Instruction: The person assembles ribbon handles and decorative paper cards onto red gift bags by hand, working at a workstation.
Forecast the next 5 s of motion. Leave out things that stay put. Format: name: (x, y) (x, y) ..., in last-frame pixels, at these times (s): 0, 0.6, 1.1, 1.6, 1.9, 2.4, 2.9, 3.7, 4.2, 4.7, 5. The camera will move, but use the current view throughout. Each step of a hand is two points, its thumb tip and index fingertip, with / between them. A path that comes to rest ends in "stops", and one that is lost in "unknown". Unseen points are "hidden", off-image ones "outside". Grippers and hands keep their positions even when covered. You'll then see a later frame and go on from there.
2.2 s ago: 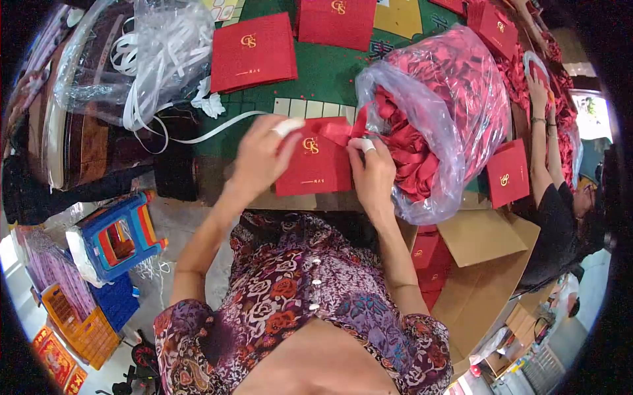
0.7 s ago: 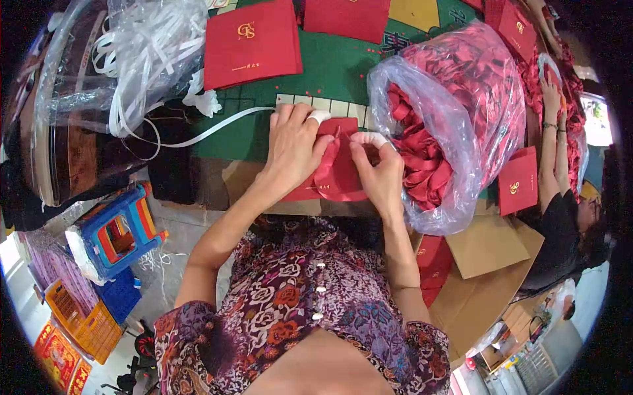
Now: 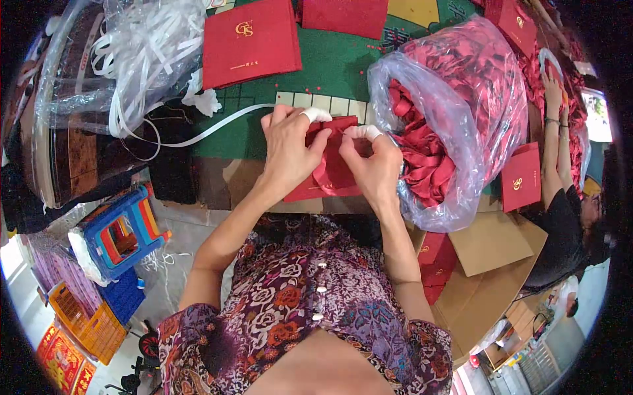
red paper gift bag: (326, 163) (327, 162) (325, 168) (294, 146) (316, 159) (317, 163) (311, 158) (312, 165) (325, 155) (335, 156) (330, 158)
red satin ribbon: (322, 178) (325, 187) (343, 186) (335, 190) (349, 150) (330, 150) (336, 138) (317, 184) (313, 175) (329, 149) (333, 158)
left hand: (328, 133)/(326, 119) (329, 136)/(333, 125) (328, 151)/(337, 142) (337, 159)/(348, 147) (337, 157)/(342, 149) (310, 121)/(311, 113) (286, 121)/(285, 107) (292, 130)/(294, 127) (296, 138)/(300, 131) (303, 132)/(306, 121) (181, 141)/(142, 138)
right hand: (349, 138)/(353, 131) (342, 133)/(349, 127) (358, 133)/(361, 129) (354, 141)/(350, 138) (371, 103)/(368, 107) (377, 125)/(380, 111) (329, 135)/(329, 126) (311, 144)/(317, 141) (309, 143)/(316, 141) (322, 138)/(327, 130) (317, 160)/(318, 153)

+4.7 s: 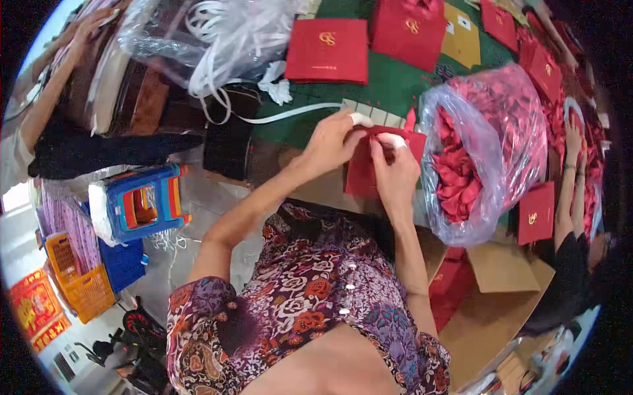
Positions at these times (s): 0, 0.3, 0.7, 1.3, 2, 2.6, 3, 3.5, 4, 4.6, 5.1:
red satin ribbon: (381, 153) (386, 158) (377, 174) stops
bunch of white ribbons: (226, 39) (226, 39) (229, 34) (209, 43) (212, 21) (252, 21) (231, 30) (230, 27) (239, 24) (259, 15) (260, 19)
clear plastic bag: (206, 41) (206, 41) (206, 41) (206, 41) (204, 25) (203, 21) (201, 21) (197, 21) (225, 17) (228, 26) (221, 28)
left hand: (362, 134)/(367, 125) (261, 111)/(231, 94) (225, 93)/(195, 91) (168, 75)/(164, 69) outside (241, 25)/(248, 19) (210, 16)/(194, 22) (200, 86)/(174, 73) (212, 10)/outside (202, 20)/outside (334, 118)/(334, 93)
right hand: (377, 142)/(382, 137) (373, 156)/(375, 150) (344, 159)/(346, 153) (270, 101)/(271, 93) (229, 52)/(228, 19) (265, 29)/(264, 22) (267, 32)/(268, 25) (271, 35)/(273, 27) (279, 32)/(278, 21) (380, 117)/(384, 114) (384, 134)/(387, 129)

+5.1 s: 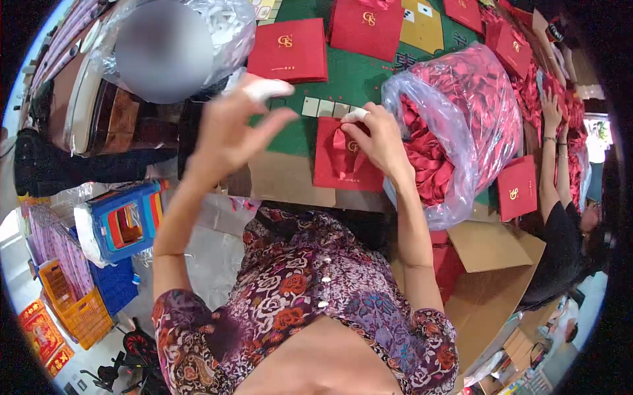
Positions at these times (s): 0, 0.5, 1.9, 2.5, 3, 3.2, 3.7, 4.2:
red paper gift bag: (349, 154) (350, 173) (346, 167) (348, 168) (351, 171) (356, 164) (351, 175) (295, 139)
red satin ribbon: (343, 166) (346, 181) (347, 162) (350, 159) (352, 161) (357, 161) (385, 109) (323, 101)
left hand: (288, 116)/(285, 92) (337, 154)/(335, 140) (343, 119)/(336, 109) (355, 117)/(354, 118) (360, 120)/(359, 122) (352, 119)/(353, 106) (327, 183)/(329, 141) (289, 148)/(282, 129)
right hand: (346, 126)/(349, 121) (358, 139)/(361, 139) (380, 121)/(387, 125) (369, 120)/(369, 117) (368, 118)/(365, 118) (374, 113)/(370, 115) (395, 85)/(394, 86) (404, 143)/(406, 135)

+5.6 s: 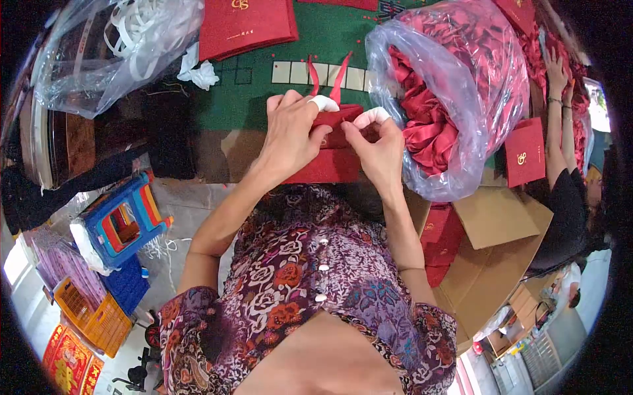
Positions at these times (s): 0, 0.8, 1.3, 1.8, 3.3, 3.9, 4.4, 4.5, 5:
red paper gift bag: (324, 146) (328, 146) (325, 151) (307, 142) (304, 129) (304, 129) (297, 131) (297, 132) (322, 128)
red satin ribbon: (329, 79) (332, 77) (334, 79) (340, 87) (320, 79) stops
red satin ribbon: (346, 126) (346, 123) (361, 133) (365, 147) (335, 125) (347, 102) (358, 102) (358, 103) (359, 95)
left hand: (324, 127)/(333, 108) (333, 124)/(335, 109) (339, 125)/(337, 113) (341, 130)/(343, 123) (290, 140)/(303, 125) (286, 111)/(288, 105) (285, 99)/(284, 85) (284, 100)/(286, 88) (287, 103)/(289, 97)
right hand: (347, 126)/(357, 130) (352, 124)/(358, 117) (365, 116)/(366, 106) (347, 116)/(345, 121) (363, 113)/(381, 92) (305, 122)/(307, 111) (306, 102)/(312, 100) (305, 103)/(311, 102) (302, 112)/(311, 112)

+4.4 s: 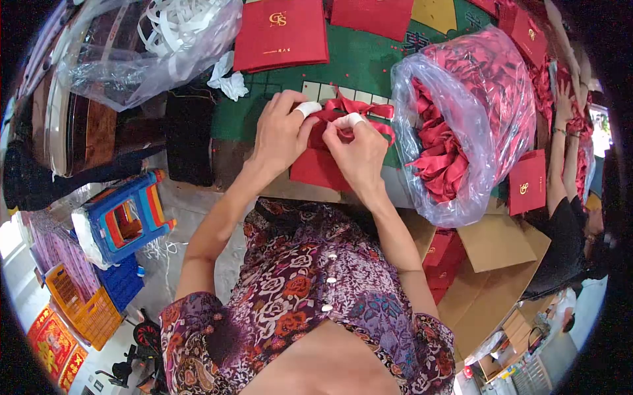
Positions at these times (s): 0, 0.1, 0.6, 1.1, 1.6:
red paper gift bag: (326, 153) (327, 154) (350, 153) (347, 166) (351, 174)
red satin ribbon: (381, 130) (381, 131) (383, 123) (359, 143) (359, 162)
left hand: (314, 120)/(314, 107) (312, 121)/(316, 110) (316, 125)/(319, 119) (334, 139)/(330, 128) (336, 145)/(336, 138)
right hand: (333, 125)/(338, 124) (332, 126)/(338, 126) (328, 135)/(338, 135) (359, 124)/(359, 118) (347, 126)/(347, 128)

